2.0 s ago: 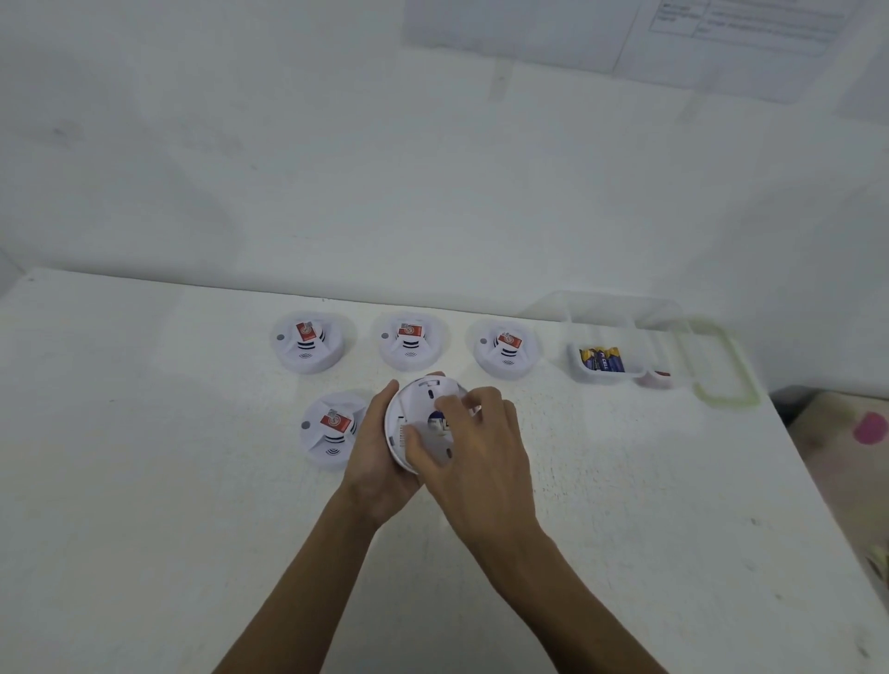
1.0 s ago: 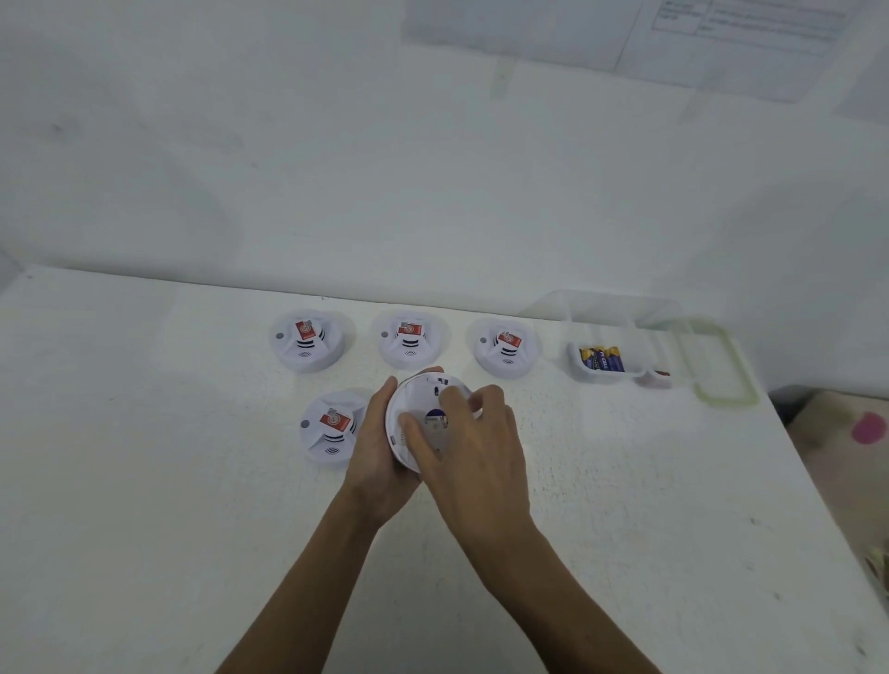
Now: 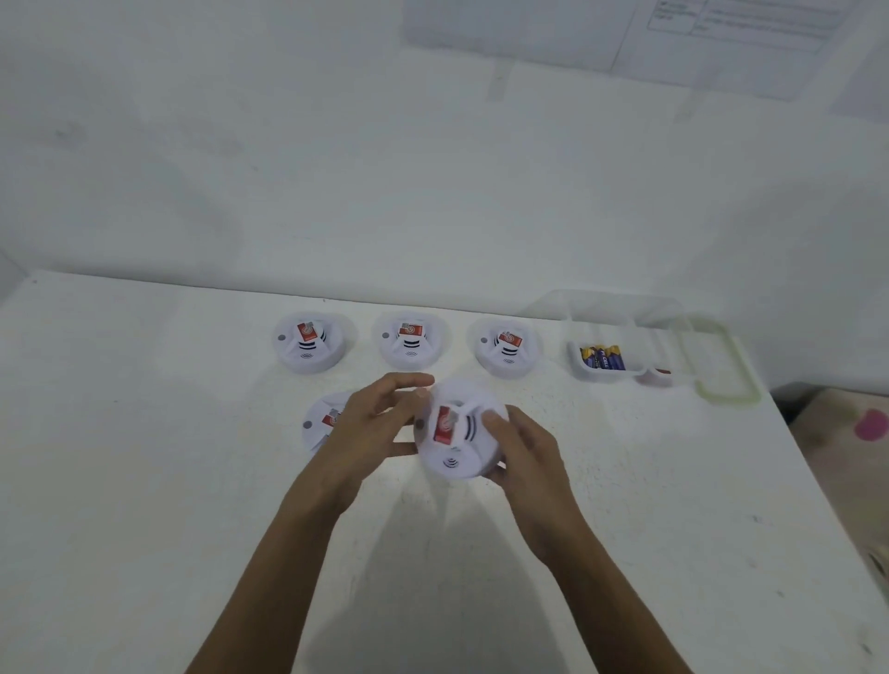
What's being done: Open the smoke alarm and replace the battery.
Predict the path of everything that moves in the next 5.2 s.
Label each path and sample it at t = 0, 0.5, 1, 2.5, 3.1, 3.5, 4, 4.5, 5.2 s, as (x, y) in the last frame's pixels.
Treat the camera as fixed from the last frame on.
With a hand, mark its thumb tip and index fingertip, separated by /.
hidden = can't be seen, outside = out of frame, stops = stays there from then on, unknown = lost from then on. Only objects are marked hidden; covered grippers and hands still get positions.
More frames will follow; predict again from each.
white round smoke alarm: (458, 429) (474, 418) (460, 423) stops
left hand: (424, 389)/(433, 376) (432, 405)/(439, 382) (418, 413)/(427, 396) stops
right hand: (483, 415)/(468, 408) (511, 404)/(486, 390) (495, 415)/(489, 390) (493, 422)/(484, 393) stops

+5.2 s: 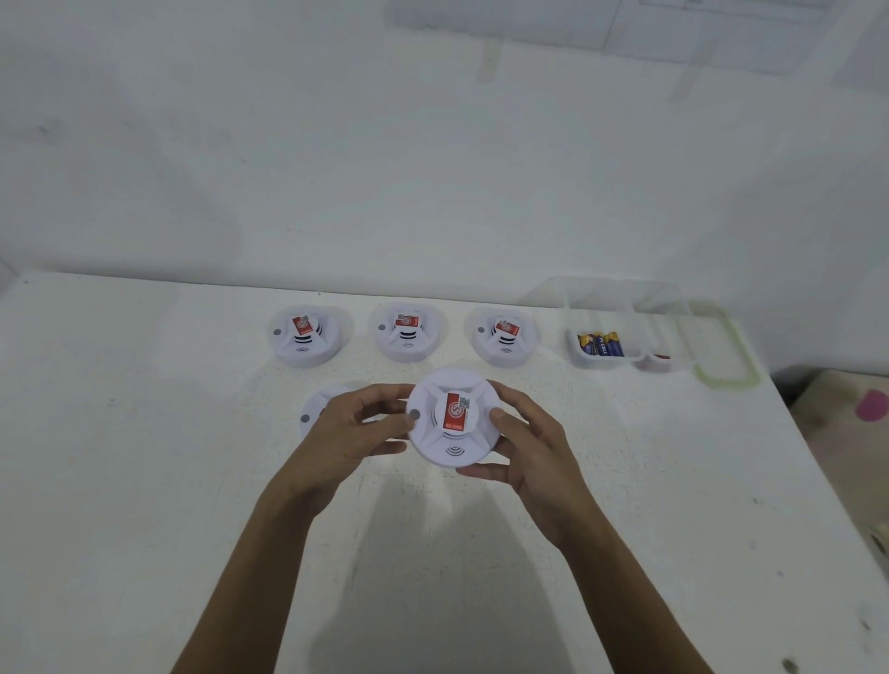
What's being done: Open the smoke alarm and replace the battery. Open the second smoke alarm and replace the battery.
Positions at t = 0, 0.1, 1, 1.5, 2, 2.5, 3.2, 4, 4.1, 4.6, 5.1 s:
white round smoke alarm: (317, 410) (317, 410) (317, 410) (317, 410) (317, 410) (317, 410) (310, 431) (554, 475) (621, 489) outside outside
white mounting plate: hidden hidden hidden hidden hidden hidden hidden (493, 425) (516, 431) (615, 440) (626, 432)
left hand: (415, 409)/(423, 390) (415, 409)/(423, 389) (420, 406)/(419, 388) (422, 409)/(422, 393) (422, 412)/(416, 398) (380, 423)/(389, 408) (320, 422)/(308, 405) (443, 398)/(482, 403) (454, 401)/(507, 400) (548, 404)/(620, 405) (561, 395)/(639, 398)
right hand: (491, 413)/(481, 386) (490, 412)/(482, 386) (484, 407)/(488, 401) (480, 417)/(479, 408) (477, 418)/(478, 409) (461, 411)/(461, 396) (375, 429)/(375, 440) (504, 425)/(490, 411) (528, 435)/(523, 416) (592, 461)/(623, 404) (595, 451)/(634, 385)

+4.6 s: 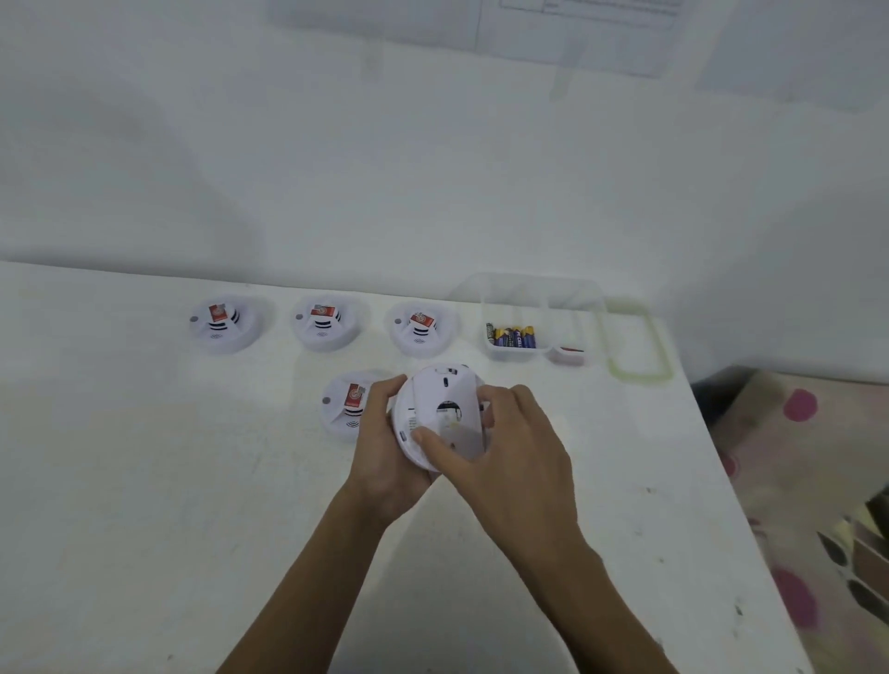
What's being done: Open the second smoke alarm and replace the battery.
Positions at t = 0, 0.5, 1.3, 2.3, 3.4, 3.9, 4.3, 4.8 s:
white round smoke alarm: (436, 416) (454, 406) (439, 402) (429, 406) stops
white mounting plate: (450, 413) (464, 408) (471, 383) (494, 467) hidden hidden hidden (495, 475)
left hand: (406, 381)/(455, 379) (421, 374)/(472, 373) (407, 372)/(451, 366) (417, 374)/(472, 379) (399, 381)/(447, 372) stops
right hand: (416, 430)/(471, 381) (430, 423)/(485, 364) (449, 397)/(488, 361) (498, 455)/(508, 462) (461, 393)/(465, 392) (468, 389)/(464, 386) (455, 376)/(467, 386) (477, 373)/(477, 361)

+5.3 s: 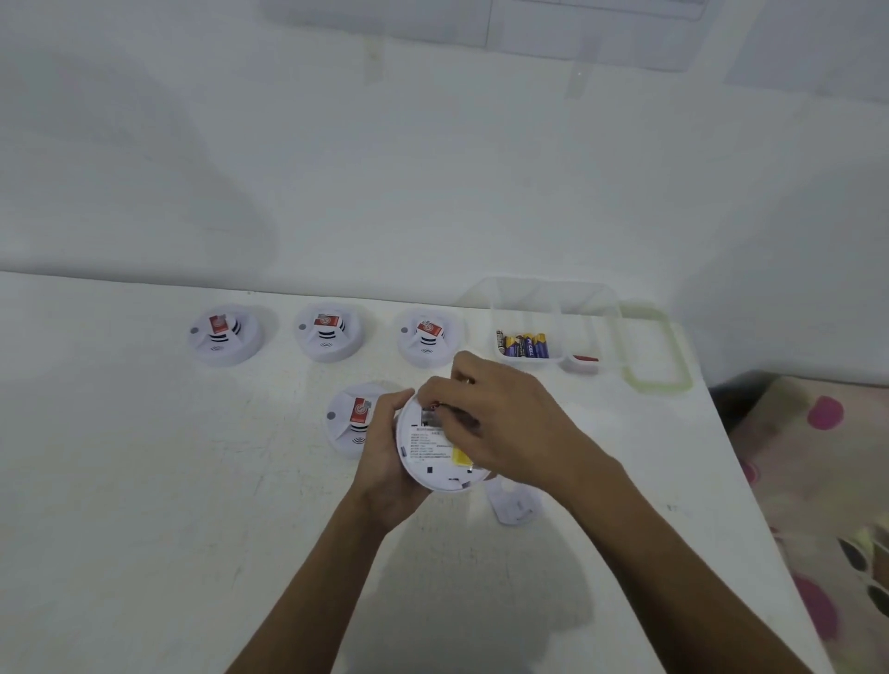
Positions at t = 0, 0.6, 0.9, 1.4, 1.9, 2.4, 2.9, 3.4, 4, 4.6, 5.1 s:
white round smoke alarm: (443, 441) (447, 447) (450, 438) (459, 423) (452, 415) (455, 415) (448, 416) (444, 419) stops
black AA battery: hidden hidden hidden (590, 316) (576, 326) (581, 347) stops
black AA battery: (433, 413) (447, 409) (471, 379) (583, 319) (574, 329) (581, 341) stops
blue and yellow AA battery: hidden hidden hidden hidden hidden hidden hidden hidden hidden (537, 332) (520, 312)
blue and yellow AA battery: hidden hidden hidden hidden hidden hidden (513, 346) (512, 342) hidden hidden (553, 301)
left hand: (416, 405)/(449, 418) (406, 403)/(452, 407) (423, 395)/(470, 401) (436, 387)/(489, 388) (431, 380)/(479, 379) (443, 381)/(482, 383) (439, 379)/(472, 383) (432, 381)/(464, 385) (426, 382)/(465, 383) (427, 381)/(463, 383) (418, 382)/(465, 381)
right hand: (442, 404)/(424, 398) (441, 424)/(436, 413) (456, 400)/(464, 385) (574, 335)/(572, 327) (576, 343)/(569, 333) (589, 331)/(568, 326) (531, 317)/(516, 311) (514, 341)/(508, 334) (521, 304)/(526, 308) (538, 351)/(540, 335) (520, 309)/(514, 295)

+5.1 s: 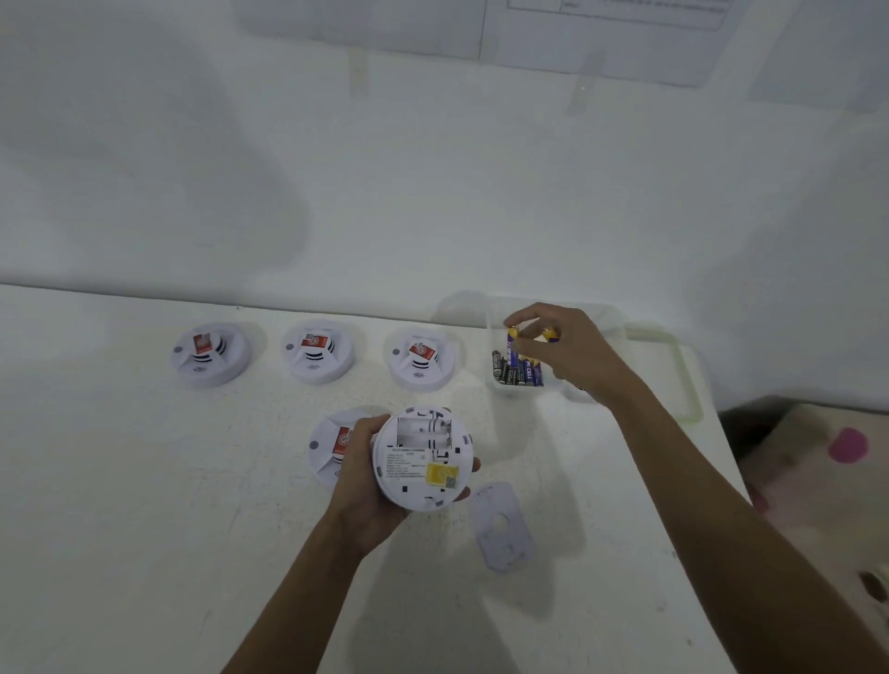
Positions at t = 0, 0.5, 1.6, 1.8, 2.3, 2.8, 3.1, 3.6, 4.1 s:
white round smoke alarm: (424, 459) (427, 465) (424, 486) (423, 482) (417, 478) (418, 466) (417, 466) (416, 464) (405, 473)
blue and yellow AA battery: (514, 343) (443, 416) (424, 439) (421, 441) (419, 443) (419, 430) (421, 429) (421, 427) (404, 440)
blue and yellow AA battery: (550, 333) (498, 425) hidden hidden (448, 421) (438, 442) (428, 446) (417, 447) (404, 456)
left hand: (400, 421)/(453, 418) (400, 426)/(448, 425) (427, 456)/(448, 455) (404, 427)/(445, 438) (404, 425)/(454, 404) (380, 427)/(424, 433) (389, 428)/(421, 446) (384, 433)/(420, 440) (385, 438)/(436, 429)
right hand: (515, 341)/(508, 325) (453, 414)/(443, 399) (430, 452)/(408, 437) (428, 455)/(405, 439) (436, 429)/(437, 408) (440, 444)/(450, 433) (434, 451)/(456, 443) (426, 459)/(444, 438) (493, 456)/(492, 438)

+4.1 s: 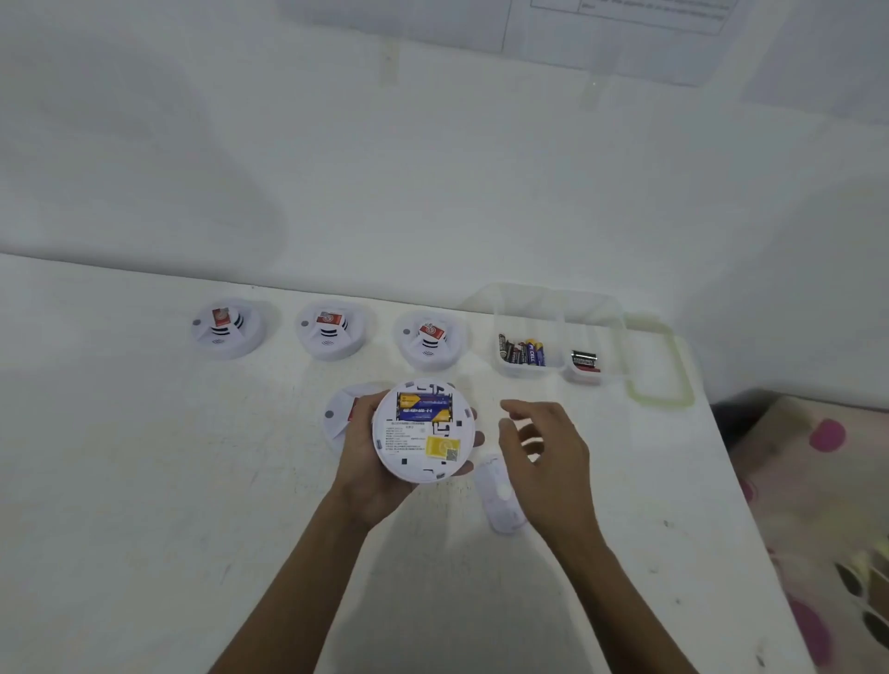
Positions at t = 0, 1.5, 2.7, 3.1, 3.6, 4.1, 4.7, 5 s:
white round smoke alarm: (424, 431) (427, 437) (429, 434) (425, 436) (444, 431) (464, 417) (462, 420) (457, 420)
white mounting plate: (499, 493) (458, 431) (440, 432) (436, 435) hidden hidden hidden hidden
left hand: (408, 395)/(452, 394) (392, 404)/(432, 398) (393, 405)/(427, 398) (393, 404)/(438, 411) (435, 385)/(436, 391) (423, 407)/(437, 366) (420, 409)/(433, 375) (415, 409)/(428, 374)
right hand: (504, 420)/(503, 404) (419, 444)/(458, 402) (399, 438)/(440, 411) (457, 424)/(446, 407) (454, 427)/(456, 398) (512, 413)/(494, 393) (494, 424)/(494, 390) (489, 425)/(489, 390)

